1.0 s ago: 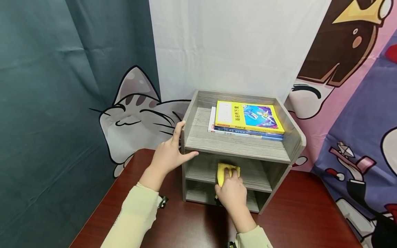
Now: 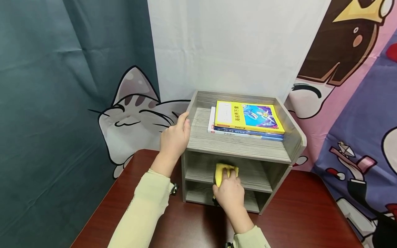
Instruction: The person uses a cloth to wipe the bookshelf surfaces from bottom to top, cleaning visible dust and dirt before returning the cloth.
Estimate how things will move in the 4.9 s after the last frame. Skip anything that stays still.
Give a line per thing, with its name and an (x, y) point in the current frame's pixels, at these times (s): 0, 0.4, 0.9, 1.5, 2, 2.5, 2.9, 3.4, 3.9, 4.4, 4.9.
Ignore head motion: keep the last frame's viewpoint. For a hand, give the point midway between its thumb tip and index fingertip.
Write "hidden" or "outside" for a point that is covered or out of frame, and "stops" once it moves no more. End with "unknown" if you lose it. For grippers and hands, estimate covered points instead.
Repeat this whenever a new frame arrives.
yellow cloth with black trim: (225, 173) (221, 173) (215, 172) (206, 171) (201, 170) (194, 170) (193, 171) (189, 173) (190, 172) (190, 168) (193, 167)
right hand: (219, 177) (216, 177) (210, 177) (201, 175) (196, 175) (189, 174) (189, 172) (191, 169) (192, 164) (191, 159) (195, 158)

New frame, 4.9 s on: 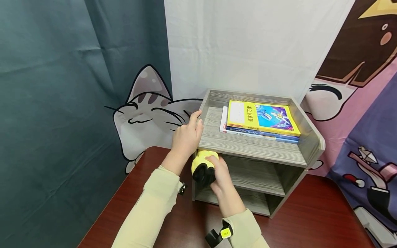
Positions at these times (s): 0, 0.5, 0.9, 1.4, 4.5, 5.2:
yellow cloth with black trim: (204, 166) (209, 166) (216, 166) (224, 166) (283, 175) (290, 177)
right hand: (206, 157) (211, 157) (217, 156) (228, 159) (292, 167) (301, 169)

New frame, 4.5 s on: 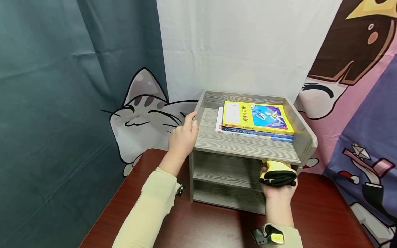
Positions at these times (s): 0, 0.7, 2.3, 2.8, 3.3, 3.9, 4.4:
yellow cloth with black trim: (278, 173) (285, 175) (281, 181) (278, 183) (274, 184) (273, 176) (267, 182)
right hand: (287, 165) (296, 167) (289, 178) unknown

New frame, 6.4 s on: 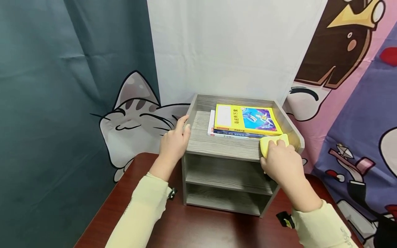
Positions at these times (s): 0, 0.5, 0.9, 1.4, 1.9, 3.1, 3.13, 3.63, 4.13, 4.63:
yellow cloth with black trim: (272, 144) (269, 144) (257, 143) (239, 141) (225, 139) (197, 137) (197, 137) (193, 140) (188, 139) (189, 140)
left hand: (187, 120) (188, 146) (193, 150) (193, 149) (193, 150) (189, 153) stops
right hand: (269, 154) (263, 152) (251, 151) (233, 148) (220, 147) (193, 142) (193, 142) (193, 138) (192, 131) (190, 132)

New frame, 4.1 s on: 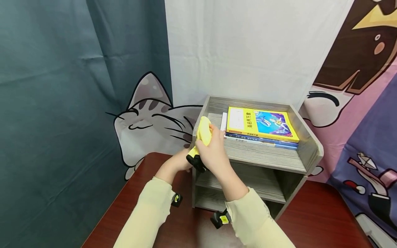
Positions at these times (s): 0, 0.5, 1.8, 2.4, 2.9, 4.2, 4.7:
yellow cloth with black trim: (200, 141) (201, 142) (204, 140) (209, 133) (209, 128) (211, 118) (215, 104)
right hand: (204, 133) (203, 134) (205, 133) (209, 128) (210, 123) (214, 111) (213, 95)

